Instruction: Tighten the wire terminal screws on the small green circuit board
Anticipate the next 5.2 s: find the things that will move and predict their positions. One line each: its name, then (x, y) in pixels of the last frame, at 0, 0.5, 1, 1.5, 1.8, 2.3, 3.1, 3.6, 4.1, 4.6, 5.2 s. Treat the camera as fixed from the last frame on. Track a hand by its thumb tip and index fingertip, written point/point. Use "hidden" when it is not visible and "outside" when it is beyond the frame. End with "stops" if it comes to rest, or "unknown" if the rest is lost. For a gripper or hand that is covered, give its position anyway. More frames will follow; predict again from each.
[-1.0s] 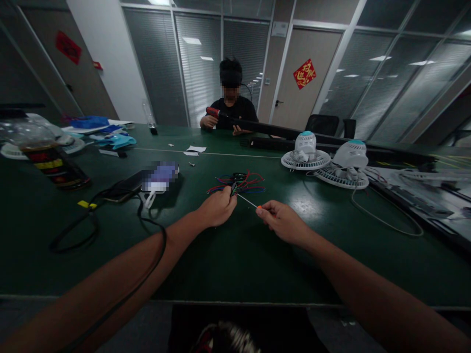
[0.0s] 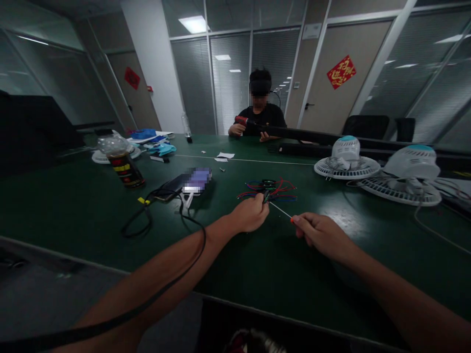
left hand: (269, 204)/(264, 206) (268, 204)/(264, 206) (268, 204)/(264, 207) (268, 205)/(264, 208) (268, 205)/(264, 208) (269, 206)/(265, 208) (268, 205)/(264, 208) (269, 206)/(265, 208) (266, 201)/(265, 198) stops
right hand: (293, 218)/(296, 233) (292, 218)/(295, 231) (292, 218)/(294, 227) (291, 220)/(293, 224) (290, 222)/(294, 222) (294, 218)/(296, 234) (291, 222)/(293, 225) (295, 219)/(298, 236) (292, 219)/(292, 223) stops

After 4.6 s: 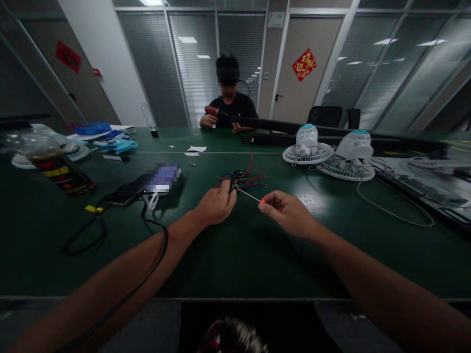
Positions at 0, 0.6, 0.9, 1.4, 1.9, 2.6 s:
right hand: (260, 206)/(261, 207) (258, 204)/(261, 207) (261, 204)/(265, 219) (258, 207)/(261, 211) (257, 208)/(260, 210) (258, 206)/(263, 218)

